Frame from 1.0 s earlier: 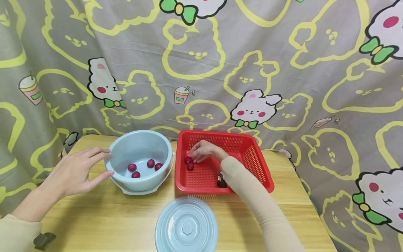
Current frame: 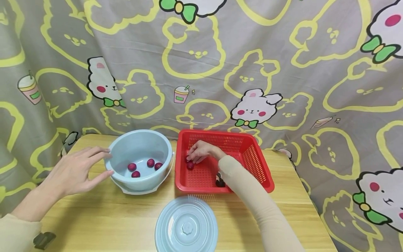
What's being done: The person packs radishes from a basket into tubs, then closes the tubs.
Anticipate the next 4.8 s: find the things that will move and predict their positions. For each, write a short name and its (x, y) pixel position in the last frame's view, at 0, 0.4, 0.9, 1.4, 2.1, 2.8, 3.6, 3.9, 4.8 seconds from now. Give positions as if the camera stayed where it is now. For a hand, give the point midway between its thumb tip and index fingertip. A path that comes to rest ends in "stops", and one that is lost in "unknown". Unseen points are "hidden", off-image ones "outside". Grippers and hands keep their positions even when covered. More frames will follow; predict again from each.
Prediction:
small red radish: (188, 160) (190, 154) (192, 150) (192, 146) (185, 141) (168, 145) (152, 150) (148, 152) hidden
right hand: (188, 159) (190, 155) (192, 149) (192, 145) (186, 141) (168, 144) (152, 149) (148, 151) (151, 150)

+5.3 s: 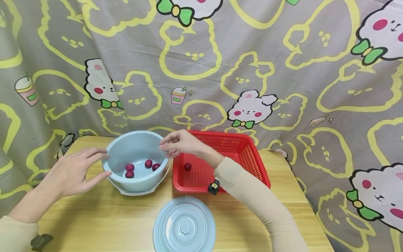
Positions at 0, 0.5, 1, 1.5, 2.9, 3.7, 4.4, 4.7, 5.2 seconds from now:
small red radish: (188, 167) (188, 167) (188, 167) (188, 167) (188, 167) (186, 166) (187, 163) (189, 158) (188, 152)
right hand: (160, 147) (174, 146) (183, 147) (187, 148) (188, 161) (185, 167) (187, 165) (189, 160) (188, 153)

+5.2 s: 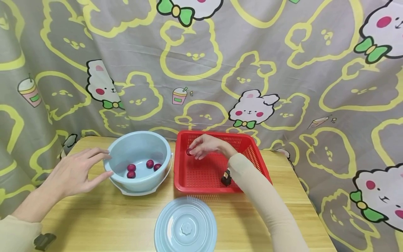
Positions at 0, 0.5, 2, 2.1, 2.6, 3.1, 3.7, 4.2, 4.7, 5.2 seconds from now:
small red radish: (189, 152) (188, 146) (149, 152) (147, 153) (142, 157) (146, 172) stops
left hand: (108, 166) (109, 166) (109, 166) (109, 166) (109, 167) (109, 167) (109, 167) (112, 165) (132, 176) (152, 203)
right hand: (190, 153) (188, 148) (150, 152) (148, 153) (142, 157) (142, 158) (143, 157) (160, 158) (179, 168) (197, 188)

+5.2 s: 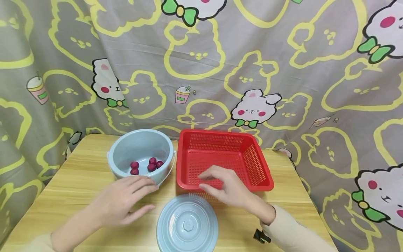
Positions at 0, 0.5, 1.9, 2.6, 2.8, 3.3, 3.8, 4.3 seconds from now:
left hand: (155, 199) (162, 217) (164, 231) (164, 234) (164, 234) (163, 235) (161, 236) (158, 237)
right hand: (199, 185) (205, 217) (209, 232) (207, 233) (207, 233) (208, 234) (209, 236) (210, 238)

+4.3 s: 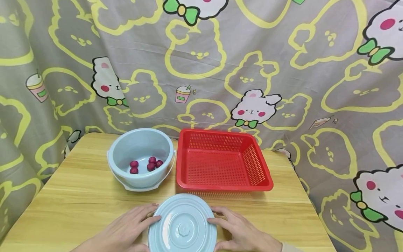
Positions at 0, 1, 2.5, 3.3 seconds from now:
round light blue lid: (183, 229) (182, 222) (147, 173) (139, 161)
left hand: (158, 236) (153, 232) (114, 181) (107, 170)
right hand: (210, 238) (214, 233) (178, 175) (170, 163)

